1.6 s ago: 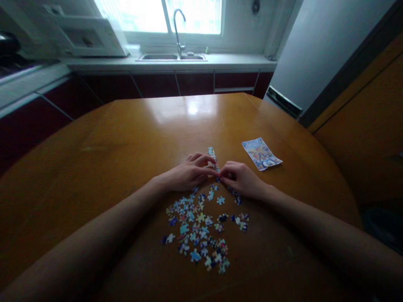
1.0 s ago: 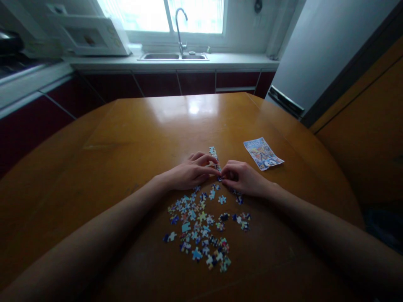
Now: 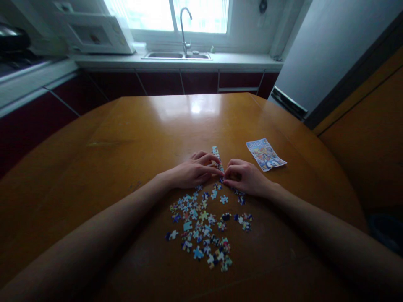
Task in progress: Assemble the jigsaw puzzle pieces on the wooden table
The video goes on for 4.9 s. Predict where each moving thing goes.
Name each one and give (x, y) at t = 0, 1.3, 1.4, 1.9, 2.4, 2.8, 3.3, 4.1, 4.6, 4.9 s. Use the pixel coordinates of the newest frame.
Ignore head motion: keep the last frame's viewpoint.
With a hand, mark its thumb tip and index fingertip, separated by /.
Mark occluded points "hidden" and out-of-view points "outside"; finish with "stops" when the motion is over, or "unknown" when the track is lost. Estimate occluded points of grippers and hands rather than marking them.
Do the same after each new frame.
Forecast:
left hand: (212, 177)/(223, 177) (212, 177)/(223, 178) (213, 178)/(224, 178) (213, 176)/(224, 180) (212, 178)/(223, 182) (215, 180)/(222, 181) (213, 171)/(220, 168) (212, 178)/(224, 173) (213, 188)/(224, 184) (215, 190)/(225, 185)

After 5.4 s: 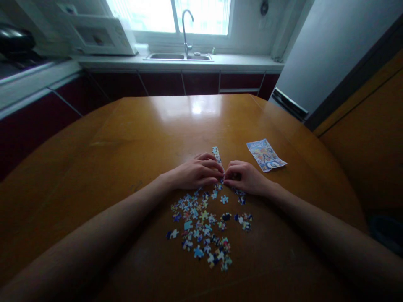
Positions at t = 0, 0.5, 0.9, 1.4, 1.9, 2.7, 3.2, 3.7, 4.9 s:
light blue jigsaw edge piece: (214, 195) (214, 195) (214, 195) (214, 195) (214, 197) (215, 202) stops
left hand: (217, 183)/(226, 181) (216, 179)/(228, 180) (204, 155)/(211, 157) (201, 154)/(207, 156) (202, 155)/(208, 157) (203, 155)/(208, 158) (202, 155)/(208, 158) (195, 164)/(193, 166) (203, 196)/(204, 197)
right hand: (225, 182)/(228, 183) (229, 178)/(225, 180) (236, 162)/(230, 163) (225, 186)/(216, 187) (219, 196)/(217, 196) (214, 206)/(217, 204) (218, 189)/(216, 192) (238, 162)/(232, 161) (237, 163)/(232, 165)

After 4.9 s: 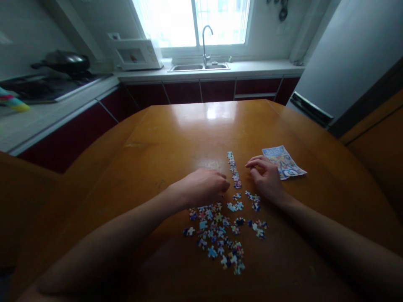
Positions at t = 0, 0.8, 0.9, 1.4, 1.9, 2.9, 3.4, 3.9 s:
light blue jigsaw edge piece: (231, 206) (239, 183) (229, 164) (217, 155) (225, 152) stops
left hand: (218, 198)/(219, 199) (234, 186)/(241, 190) (227, 166)/(231, 168) (216, 156)/(215, 153) (227, 153)/(226, 151) (227, 154)/(226, 155) (222, 150)/(226, 150) (225, 153)/(227, 153)
right hand: (252, 168)/(247, 169) (252, 168)/(247, 170) (252, 168)/(247, 170) (251, 168)/(246, 169) (239, 153)/(235, 154) (234, 156)/(228, 155) (237, 154)/(231, 150) (238, 154)/(233, 153)

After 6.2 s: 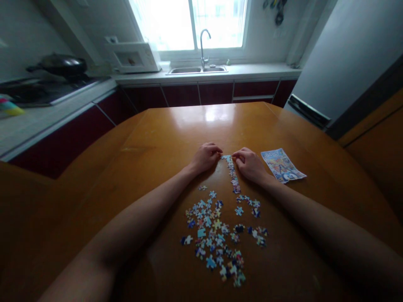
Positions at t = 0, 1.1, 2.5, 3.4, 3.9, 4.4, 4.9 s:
pale blue knobbed jigsaw piece: (212, 195) (212, 195) (214, 193) (230, 156) (223, 159) stops
left hand: (217, 153)/(222, 154) (217, 153)/(222, 154) (218, 153)/(223, 155) (230, 162)/(230, 158) (226, 159)/(226, 160) stops
right hand: (236, 159)/(232, 158) (237, 158)/(232, 158) (214, 195)/(217, 192) (230, 157)/(231, 157) (237, 152)/(234, 154) (233, 159)/(229, 161) (233, 159)/(229, 160)

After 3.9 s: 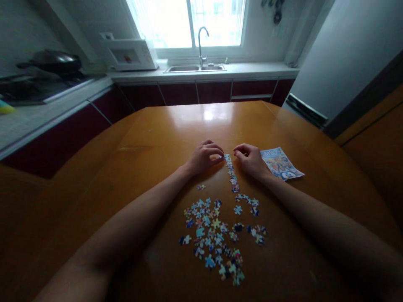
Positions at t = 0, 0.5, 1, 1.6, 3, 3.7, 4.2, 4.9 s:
left hand: (225, 158)/(224, 159) (224, 160)/(224, 162) (224, 160)/(224, 161) (211, 156)/(225, 159) (219, 154)/(223, 155) stops
right hand: (235, 151)/(233, 153) (232, 158)/(227, 160) (232, 158)/(227, 159) (232, 157)/(227, 159) (229, 157)/(224, 155) (236, 153)/(229, 153) stops

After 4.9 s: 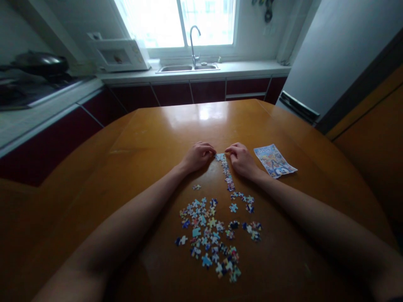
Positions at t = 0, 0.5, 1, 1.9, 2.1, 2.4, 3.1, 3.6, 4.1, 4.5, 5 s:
left hand: (211, 153)/(216, 156) (211, 153)/(217, 155) (212, 153)/(217, 156) (211, 153)/(216, 156) (212, 153)/(217, 156) (212, 153)/(217, 156) (212, 154)/(217, 157) (212, 154)/(217, 157) (212, 154)/(217, 157) (211, 154)/(215, 156) (195, 186)/(192, 179)

